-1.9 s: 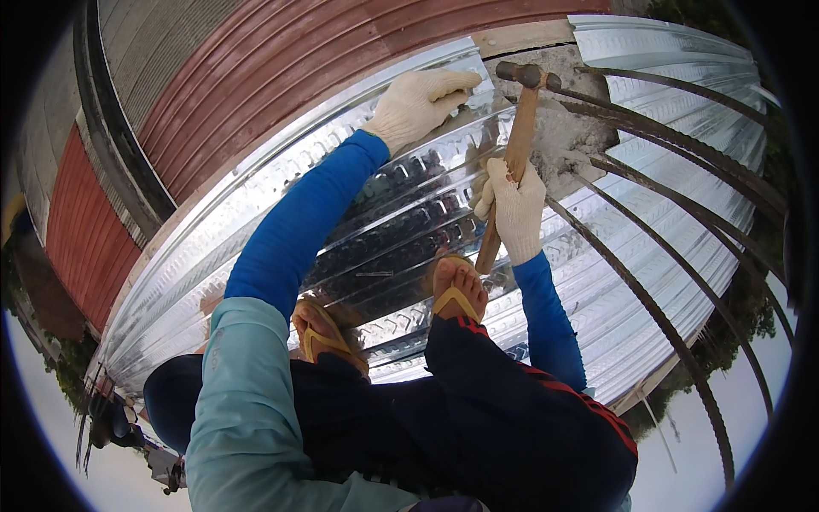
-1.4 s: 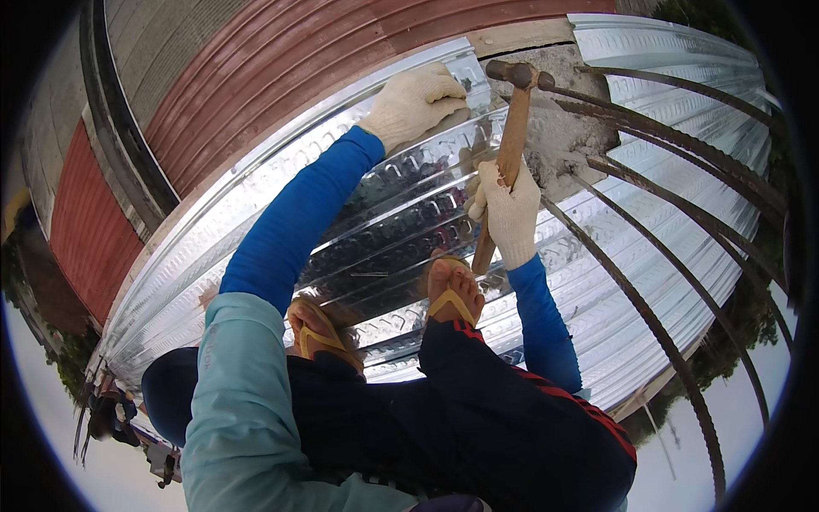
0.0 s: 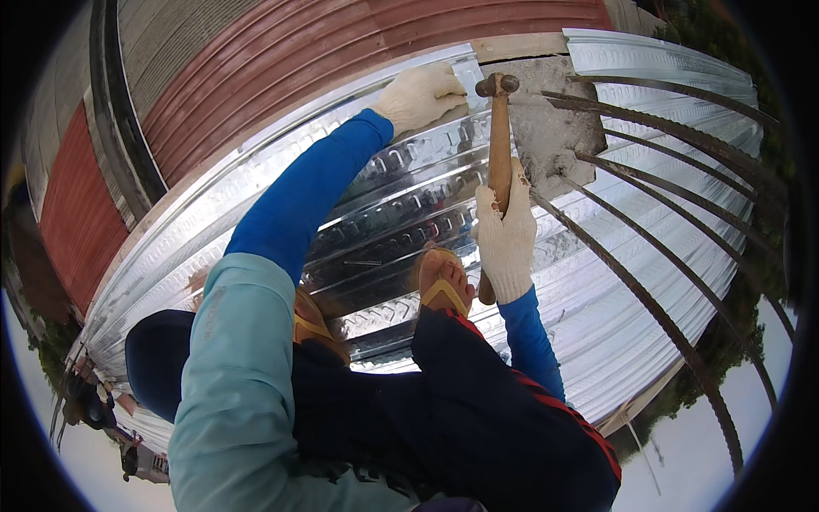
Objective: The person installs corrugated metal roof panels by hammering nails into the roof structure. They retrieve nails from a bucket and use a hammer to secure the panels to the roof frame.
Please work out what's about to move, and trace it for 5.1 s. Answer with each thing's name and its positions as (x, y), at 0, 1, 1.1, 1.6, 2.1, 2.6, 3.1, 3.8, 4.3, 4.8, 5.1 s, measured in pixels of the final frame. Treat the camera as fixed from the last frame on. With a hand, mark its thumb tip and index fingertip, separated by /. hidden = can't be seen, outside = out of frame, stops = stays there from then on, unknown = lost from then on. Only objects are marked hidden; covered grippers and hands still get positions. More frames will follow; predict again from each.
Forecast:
wooden-handled ball-peen hammer: (500, 156) (486, 136) (487, 138) (497, 156) (492, 162) (491, 173) (477, 175) (494, 176) (483, 178) (480, 164) (496, 162)
right hand: (488, 195)/(515, 161) (442, 167)/(459, 169) (443, 168)/(458, 169) (461, 195)/(478, 193) (464, 191)/(476, 197) (461, 202)/(477, 205) (451, 206)/(464, 208) (461, 210)/(474, 209) (451, 210)/(468, 209) (444, 197)/(460, 202) (450, 197)/(463, 204)

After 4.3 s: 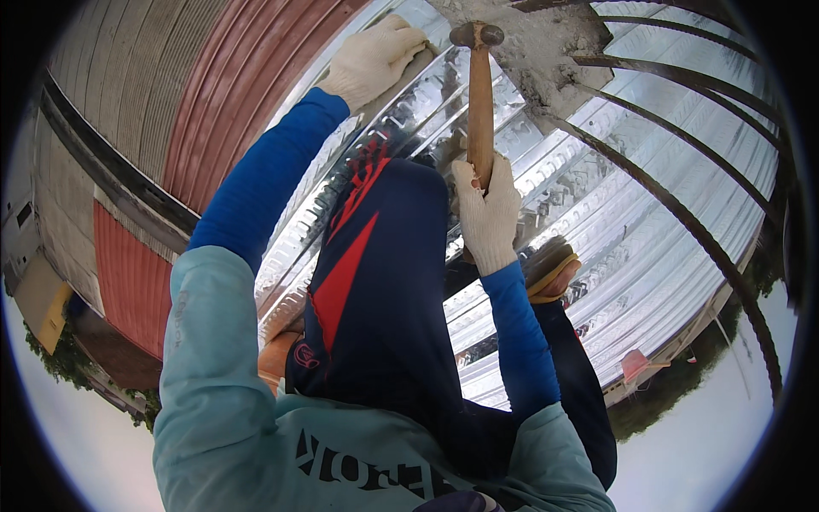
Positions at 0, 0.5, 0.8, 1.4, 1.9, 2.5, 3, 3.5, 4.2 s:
wooden-handled ball-peen hammer: (481, 118) (472, 105) (485, 99) (459, 113) (473, 102) (463, 106) (482, 92) (480, 111) (460, 103)
left hand: (419, 49)/(424, 41) (421, 46)/(423, 39) (420, 47)/(420, 42) (421, 53)/(425, 45) (412, 64)/(426, 35) stops
right hand: (459, 164)/(479, 155) (447, 154)/(468, 150) (450, 155)/(469, 153) (438, 158)/(459, 161) (442, 153)/(461, 153) (445, 150)/(462, 154) (449, 145)/(465, 147) (442, 155)/(454, 162) (432, 154)/(451, 156)

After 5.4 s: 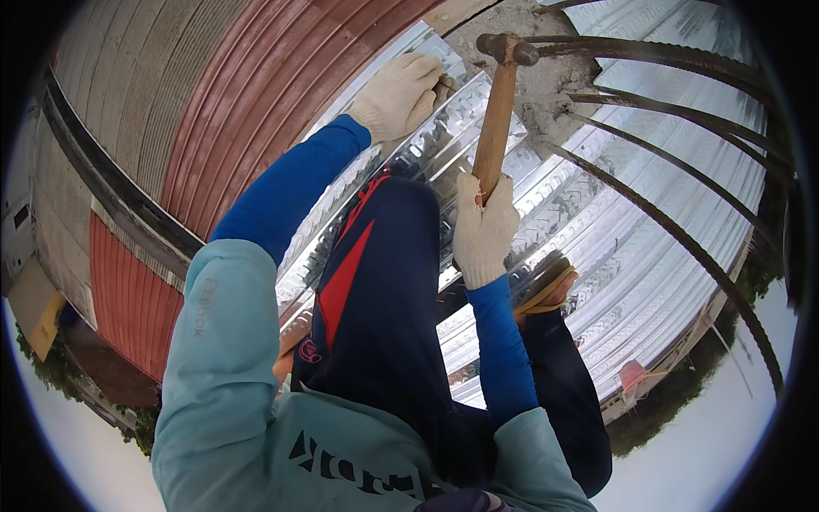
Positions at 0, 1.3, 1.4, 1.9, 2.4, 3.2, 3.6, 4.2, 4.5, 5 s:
wooden-handled ball-peen hammer: (495, 128) (485, 142) (486, 140) (484, 134) (478, 128) (428, 59) (432, 61) (481, 171) (496, 189) (529, 246)
left hand: (431, 94)/(439, 80) (443, 82)/(442, 73) (443, 82)/(442, 75) (440, 77)/(436, 71) (407, 50)/(405, 43) (244, 366)/(242, 356) (310, 373)/(315, 369) (436, 256)/(435, 252) (361, 259)/(364, 256) (305, 349)/(307, 347)
right hand: (462, 175)/(478, 178) (463, 180)/(472, 188) (464, 179)/(473, 187) (464, 174)/(469, 185) (460, 166)/(470, 171) (448, 101)/(456, 88) (426, 98)/(436, 86) (519, 213)/(527, 186) (530, 229)/(542, 210) (537, 274)/(548, 260)

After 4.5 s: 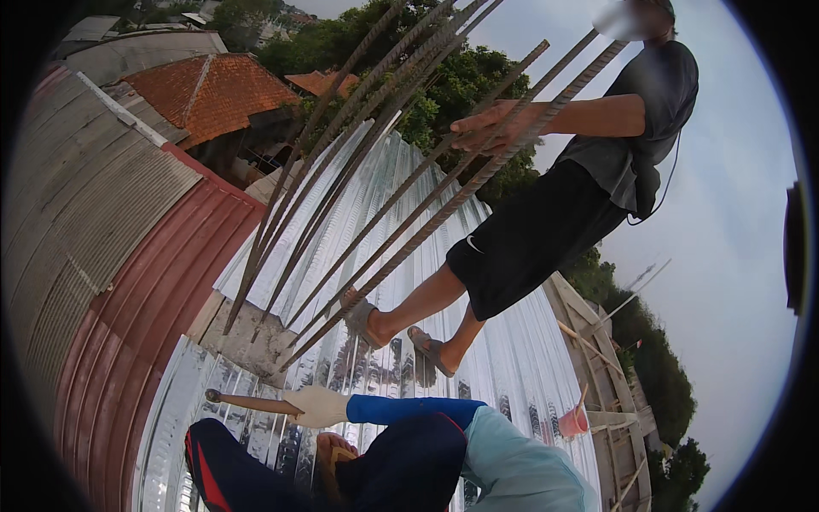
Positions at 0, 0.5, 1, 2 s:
wooden-handled ball-peen hammer: (260, 404) (326, 435) (302, 424) (264, 470)
left hand: (223, 494)/(227, 496) outside unknown
right hand: (295, 415)/(296, 401) (346, 445)/(346, 434) (332, 437)/(330, 428) (288, 457)/(276, 451)

